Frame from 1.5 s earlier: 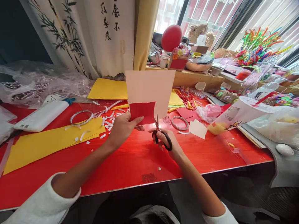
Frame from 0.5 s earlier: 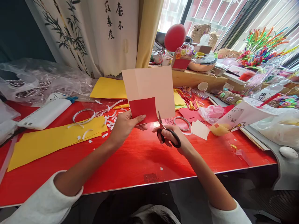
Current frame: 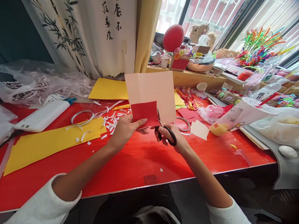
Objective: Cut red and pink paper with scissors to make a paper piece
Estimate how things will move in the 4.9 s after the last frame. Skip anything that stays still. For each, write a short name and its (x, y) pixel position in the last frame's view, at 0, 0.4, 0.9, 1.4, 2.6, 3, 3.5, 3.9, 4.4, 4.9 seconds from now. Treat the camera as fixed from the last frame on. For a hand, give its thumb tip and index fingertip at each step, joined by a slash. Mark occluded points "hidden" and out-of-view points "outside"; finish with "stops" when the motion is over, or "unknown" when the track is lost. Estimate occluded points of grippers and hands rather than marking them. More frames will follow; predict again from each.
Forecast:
black-handled scissors: (162, 129) (162, 129) (161, 129) (161, 128) (163, 128) (163, 129) (162, 129) (163, 129) (171, 127) (166, 122)
large pink paper sheet: (152, 92) (150, 92) (150, 94) (149, 93) (153, 97) (153, 97) (153, 98) (151, 95) (151, 94) (155, 98)
right hand: (156, 126)/(159, 137) (155, 126)/(153, 133) (154, 126)/(152, 133) (153, 127)/(155, 134) (155, 127)/(160, 137) (154, 129)/(160, 137) (151, 130)/(162, 139) (159, 127)/(156, 137) (167, 126)/(167, 137) (160, 118)/(162, 132)

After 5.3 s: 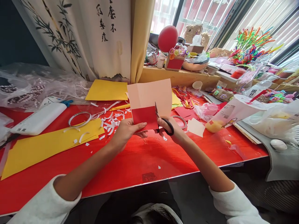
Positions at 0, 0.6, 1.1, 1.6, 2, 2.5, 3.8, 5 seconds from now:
black-handled scissors: (160, 121) (162, 124) (167, 130) (168, 136) (167, 138) (167, 138) (183, 118) (157, 87)
red paper square: (145, 118) (145, 120) (145, 123) (143, 132) (143, 133) (143, 133) (138, 139) (138, 108)
large pink paper sheet: (151, 97) (154, 100) (158, 107) (160, 118) (159, 119) (159, 118) (160, 131) (156, 124)
left hand: (149, 123)/(149, 124) (150, 124)/(148, 126) (146, 129)/(142, 131) (141, 138)/(135, 138) (140, 140)/(135, 139) (139, 139)/(135, 140) (135, 143)/(131, 144) (142, 117)/(142, 111)
right hand: (154, 119)/(158, 129) (154, 123)/(160, 131) (160, 131)/(165, 137) (162, 142)/(166, 145) (161, 144)/(162, 145) (160, 144)/(162, 145) (166, 130)/(161, 110) (148, 99)/(146, 93)

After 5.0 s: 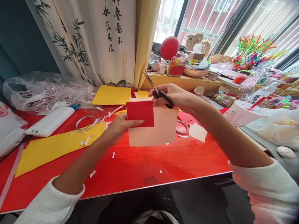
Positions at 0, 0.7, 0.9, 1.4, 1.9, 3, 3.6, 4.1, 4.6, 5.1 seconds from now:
black-handled scissors: (158, 94) (163, 133) (159, 131) stops
red paper square: (141, 113) (135, 109) (138, 113) (141, 116) (142, 117) (141, 118) (142, 119) (143, 120) stops
large pink paper sheet: (158, 129) (158, 112) (161, 113) (164, 113) (163, 114) (161, 115) stops
left hand: (145, 122)/(144, 116) (141, 116)/(141, 112) (143, 120)/(144, 115) (146, 123)/(148, 121) (147, 123)/(148, 123) (146, 124)/(146, 124) (148, 125)/(148, 126) (149, 126)/(148, 129) (149, 127)/(149, 130) (150, 129)/(150, 131)
right hand: (151, 106)/(149, 99) (154, 136)/(154, 139) (154, 131)/(153, 137) (151, 130)/(153, 135) (150, 131)/(149, 134) (149, 131)/(151, 137) (151, 128)/(151, 136) (150, 130)/(153, 137) (151, 128)/(156, 139) (152, 129)/(157, 139)

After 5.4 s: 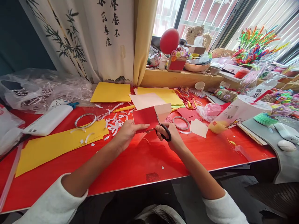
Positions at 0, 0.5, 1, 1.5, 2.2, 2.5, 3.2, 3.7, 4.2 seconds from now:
black-handled scissors: (161, 126) (163, 127) (165, 124) (158, 140) (147, 145) stops
red paper square: (145, 118) (147, 119) (146, 119) (134, 108) (140, 114) (148, 121) (147, 121) (172, 137) (166, 140)
large pink paper sheet: (163, 112) (165, 114) (168, 115) (162, 127) stops
small pink paper square: hidden hidden hidden hidden (152, 113) (167, 125) (198, 127) (200, 128) (200, 128)
left hand: (151, 125)/(151, 127) (152, 127)/(151, 129) (150, 126)/(149, 128) (141, 114)/(140, 114) (146, 120)/(144, 118) (152, 126)/(150, 126) (149, 126)/(143, 125) (157, 139)/(158, 134) (160, 148)/(157, 141)
right hand: (153, 125)/(159, 135) (155, 124)/(161, 135) (159, 121)/(162, 130) (156, 150)/(155, 126) (148, 127)/(148, 124) (175, 125)/(172, 130) (200, 125)/(201, 123) (179, 131)/(182, 137) (175, 136)/(175, 131)

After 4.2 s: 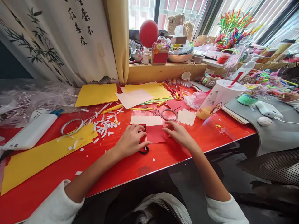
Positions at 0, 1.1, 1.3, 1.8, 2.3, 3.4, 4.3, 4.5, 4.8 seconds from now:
red paper square: (155, 134) (142, 116) (135, 115) (133, 114) (132, 114) (132, 115) stops
large pink paper sheet: (147, 121) (141, 93) (136, 91) (140, 91) (146, 108) (149, 95) stops
left hand: (150, 142)/(146, 136) (128, 113)/(132, 119) (133, 116)/(131, 122) (132, 117)/(132, 121) (128, 114)/(129, 120) (129, 115)/(119, 127) (131, 118)/(128, 127) (134, 118)/(135, 116) (134, 119)/(137, 117)
right hand: (163, 129)/(163, 124) (150, 111)/(148, 110) (145, 111)/(143, 112) (144, 115)/(144, 115) (145, 116)/(144, 122) (144, 117)/(145, 110) (145, 117)/(145, 114) stops

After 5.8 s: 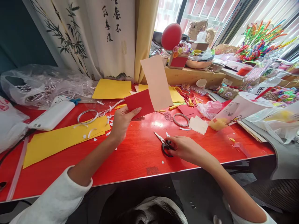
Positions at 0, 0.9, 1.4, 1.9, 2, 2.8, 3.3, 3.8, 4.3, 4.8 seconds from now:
black-handled scissors: (164, 144) (164, 134) (169, 133) stops
red paper square: (140, 104) (146, 108) (148, 112) (148, 113) (149, 113) (150, 113) (149, 113) (149, 113) (151, 115) (152, 116)
large pink paper sheet: (156, 83) (164, 91) (166, 96) (166, 96) (167, 96) (167, 96) (167, 95) (166, 95) (169, 99) (169, 99)
left hand: (142, 106)/(142, 105) (148, 112)/(148, 113) (150, 115)/(150, 115) (151, 117)/(151, 118) (151, 117)/(151, 118) (152, 118)/(151, 120) (151, 117)/(151, 118) (152, 117)/(151, 118) (153, 119)/(153, 119) (154, 120)/(154, 122)
right hand: (171, 149)/(166, 145) (160, 141)/(157, 131) (163, 139)/(159, 131) (163, 137)/(157, 132) (162, 137)/(157, 132) (163, 137)/(158, 133) (162, 137)/(160, 136) (162, 137)/(162, 139) stops

